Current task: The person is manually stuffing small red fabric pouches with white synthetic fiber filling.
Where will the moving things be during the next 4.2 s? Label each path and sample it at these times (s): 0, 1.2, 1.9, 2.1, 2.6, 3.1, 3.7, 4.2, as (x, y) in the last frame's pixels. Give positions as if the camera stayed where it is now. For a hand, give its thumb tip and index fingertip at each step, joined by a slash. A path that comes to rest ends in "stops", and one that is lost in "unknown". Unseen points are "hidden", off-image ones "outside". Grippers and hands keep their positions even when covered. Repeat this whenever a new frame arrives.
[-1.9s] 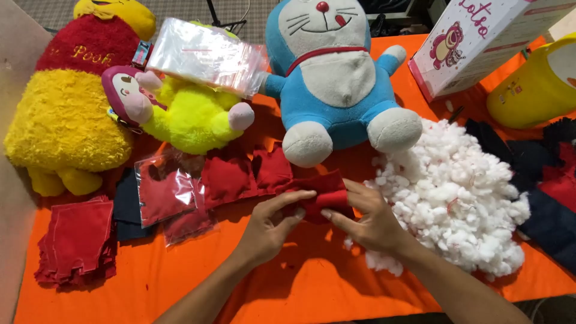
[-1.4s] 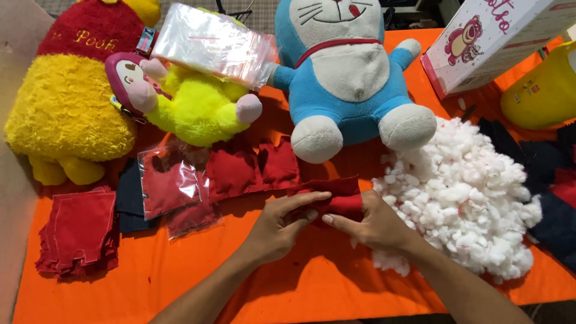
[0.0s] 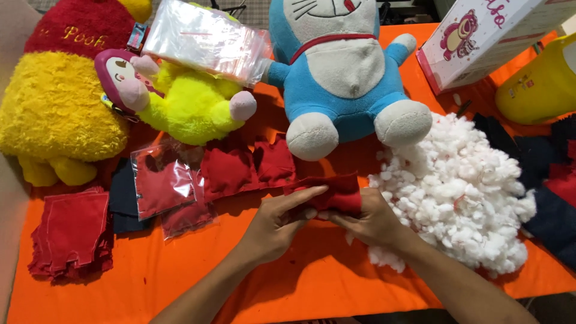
red fabric pouch: (329, 197) (334, 191) (331, 192) (331, 195) (328, 196) (319, 201) (326, 207) (322, 209)
left hand: (314, 212)/(325, 185) (318, 209)/(330, 184) (315, 213)/(327, 190) (313, 214)/(328, 193) (314, 205)/(325, 189) (301, 199)/(312, 185) (310, 205)/(324, 196) (314, 208)/(317, 198)
right hand: (318, 209)/(321, 209) (325, 207)/(327, 208) (327, 209)/(332, 216) (323, 216)/(342, 229) (328, 203)/(328, 216) (369, 178)/(359, 175) (355, 238)/(353, 227) (352, 203)/(351, 203)

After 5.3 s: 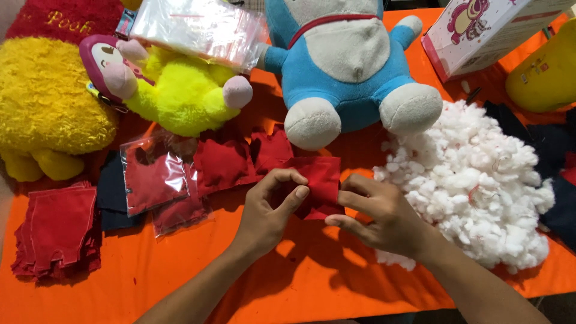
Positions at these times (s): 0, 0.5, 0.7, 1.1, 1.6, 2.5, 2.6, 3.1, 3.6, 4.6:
red fabric pouch: (314, 186) (327, 198) (330, 197) (332, 199) (336, 202) (338, 203) (336, 199) (338, 205) (336, 202) (337, 210)
left hand: (305, 187)/(306, 180) (322, 211)/(331, 190) (313, 202)/(320, 186) (319, 207)/(328, 188) (321, 211)/(330, 192) (318, 213)/(334, 195) (315, 209)/(331, 192) (316, 216)/(333, 194) (316, 211)/(330, 187) (321, 220)/(333, 190)
right hand: (329, 215)/(333, 204) (336, 211)/(340, 228) (336, 213)/(340, 221) (333, 217)/(327, 219) (330, 221)/(337, 227) (330, 227)/(345, 230) (330, 222)/(329, 222) (333, 227)/(358, 236) (331, 223)/(343, 231) (339, 243)/(334, 232)

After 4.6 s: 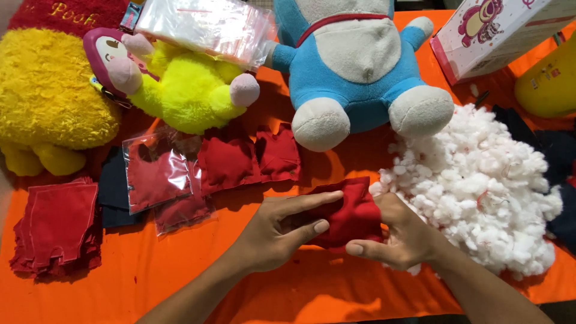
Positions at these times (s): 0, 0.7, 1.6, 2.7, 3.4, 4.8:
red fabric pouch: (344, 213) (331, 198) (329, 207) (328, 204) (326, 199) (319, 196)
left hand: (327, 224)/(339, 193) (310, 202)/(318, 173) (314, 203)/(322, 190) (312, 197)/(319, 182) (315, 199)/(319, 177) (307, 187)/(309, 181)
right hand: (345, 247)/(340, 236) (350, 226)/(340, 214) (363, 197)/(363, 189) (368, 187)/(360, 178) (370, 179)/(361, 172) (345, 197)/(342, 193)

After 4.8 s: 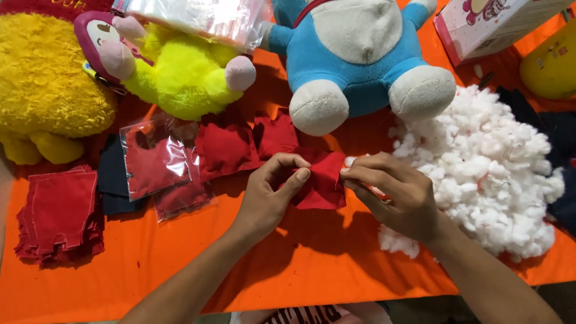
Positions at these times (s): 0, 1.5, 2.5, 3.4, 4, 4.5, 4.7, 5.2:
red fabric pouch: (318, 179) (324, 175) (336, 178) (336, 182) (339, 189) (339, 185) (341, 191) (334, 178)
left hand: (306, 170)/(308, 165) (318, 183)/(323, 161) (324, 198)/(338, 185) (324, 203)/(335, 179) (326, 205)/(338, 179) (327, 202)/(338, 175) (328, 207)/(342, 182) (320, 201)/(336, 178)
right hand: (344, 179)/(341, 175) (344, 182)/(336, 177) (334, 199)/(337, 199) (331, 211)/(350, 217) (331, 214)/(357, 225) (336, 209)/(337, 214) (333, 213)/(342, 222) (344, 200)/(337, 197)

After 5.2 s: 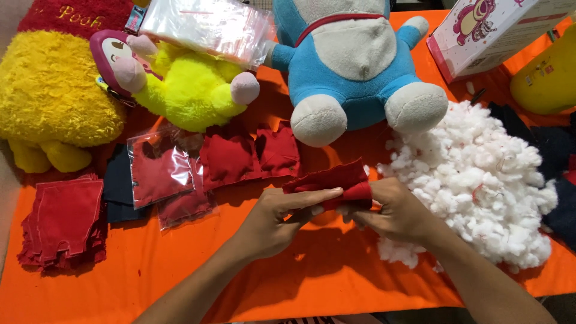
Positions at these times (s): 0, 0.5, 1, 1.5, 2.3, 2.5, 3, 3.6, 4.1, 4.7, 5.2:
left hand: (320, 210)/(336, 187) (320, 210)/(338, 191) (316, 193)/(325, 173) (315, 193)/(323, 164) (318, 195)/(327, 167) (313, 192)/(322, 166) (318, 193)/(327, 171) (319, 194)/(328, 172) (318, 194)/(329, 175) (322, 200)/(332, 175) (323, 201)/(332, 175)
right hand: (344, 209)/(337, 206) (340, 217)/(361, 227) (339, 203)/(352, 217) (332, 215)/(347, 222) (328, 215)/(351, 222) (336, 203)/(351, 216) (336, 207)/(347, 217) (337, 204)/(347, 218) (329, 208)/(345, 219) (333, 204)/(340, 212) (331, 205)/(341, 216)

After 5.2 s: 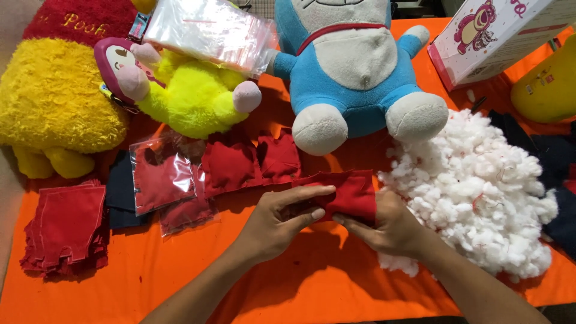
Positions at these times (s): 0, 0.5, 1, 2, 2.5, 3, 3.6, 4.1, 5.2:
red fabric pouch: (339, 197) (338, 195) (340, 197) (337, 198) (335, 199) (328, 199) (323, 194) (326, 196) (323, 190)
left hand: (322, 210)/(331, 185) (321, 209)/(330, 183) (322, 213)/(332, 191) (323, 213)/(330, 187) (331, 222)/(333, 194) (326, 211)/(327, 188) (315, 200)/(312, 188) (316, 201)/(317, 195) (311, 196)/(311, 190)
right hand: (330, 215)/(340, 226) (333, 214)/(346, 227) (339, 219)/(348, 224) (335, 222)/(336, 226) (345, 214)/(336, 211) (348, 207)/(368, 221) (377, 184)/(357, 185) (391, 185)/(384, 172) (369, 192)/(369, 181)

